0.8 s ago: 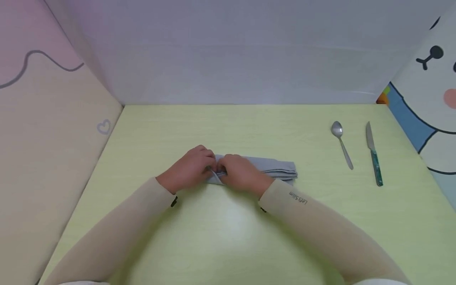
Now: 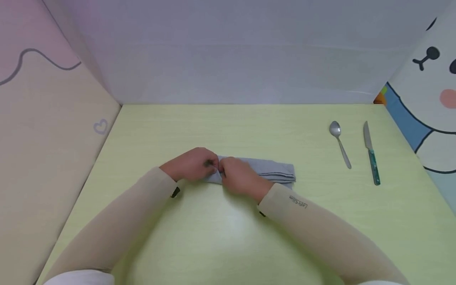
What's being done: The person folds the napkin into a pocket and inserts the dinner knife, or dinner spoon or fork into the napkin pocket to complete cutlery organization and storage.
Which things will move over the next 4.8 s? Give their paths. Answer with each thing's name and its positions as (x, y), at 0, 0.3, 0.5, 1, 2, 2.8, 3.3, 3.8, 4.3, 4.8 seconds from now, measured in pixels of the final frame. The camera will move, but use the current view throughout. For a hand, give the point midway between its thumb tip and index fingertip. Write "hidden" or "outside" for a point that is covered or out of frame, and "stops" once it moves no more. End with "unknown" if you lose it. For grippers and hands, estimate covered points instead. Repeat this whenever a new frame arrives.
left hand: (212, 171) (213, 171) (213, 170) (214, 171) (204, 174) (202, 179) (204, 179) (201, 178) (206, 172) (207, 173)
right hand: (223, 176) (226, 176) (224, 176) (223, 180) (233, 181) (219, 178) stops

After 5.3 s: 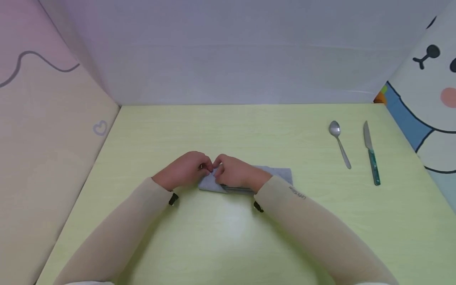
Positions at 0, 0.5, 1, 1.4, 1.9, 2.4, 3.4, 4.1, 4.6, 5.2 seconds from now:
right hand: (214, 174) (218, 185) (223, 186) (232, 187) (258, 168) (260, 171) (264, 176) (264, 173) (270, 179) (266, 178)

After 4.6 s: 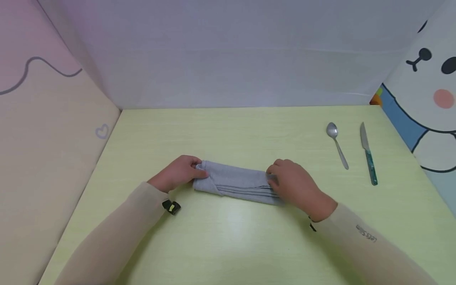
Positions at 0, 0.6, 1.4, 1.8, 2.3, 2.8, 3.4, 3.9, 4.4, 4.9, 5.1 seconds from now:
gray cloth napkin: (240, 184) (240, 185) (238, 175) (239, 179) (240, 179) (240, 179) (240, 174) (241, 173) (245, 175) stops
left hand: (206, 171) (205, 175) (200, 174) (201, 181) (206, 179) (209, 180) (209, 183) (215, 197) (227, 204) (238, 207) (237, 207)
right hand: (269, 180) (266, 180) (268, 178) (267, 194) (265, 190) unknown

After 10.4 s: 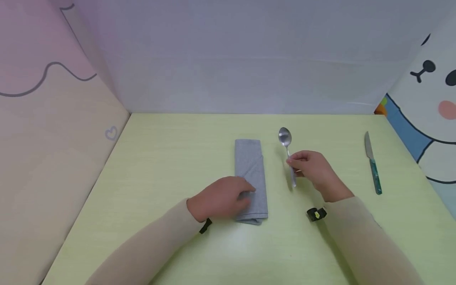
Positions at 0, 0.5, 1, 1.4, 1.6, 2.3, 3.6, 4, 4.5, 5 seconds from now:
silver metal spoon: (289, 157) (260, 163) (252, 167) (247, 169) (244, 167) (248, 167) (250, 167) (252, 166) (254, 160) (251, 147)
left hand: (250, 196) (254, 162) (252, 162) (248, 164) (245, 163) (247, 162) (249, 164) (241, 173) (241, 188) (240, 190)
right hand: (287, 161) (259, 169) (251, 172) (252, 180) (256, 186) (250, 175) (249, 174) (252, 171) (254, 165) (250, 151)

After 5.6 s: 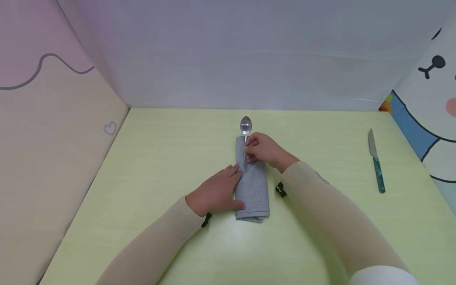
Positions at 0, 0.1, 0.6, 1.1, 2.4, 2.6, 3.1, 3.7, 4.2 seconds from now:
silver metal spoon: (245, 144) (245, 147) (246, 155) (246, 159) (247, 160) (247, 161) (247, 163) (246, 165) (243, 169)
right hand: (245, 148) (244, 149) (245, 156) (247, 159) (245, 156) (245, 156) (246, 159) (246, 161) (243, 166)

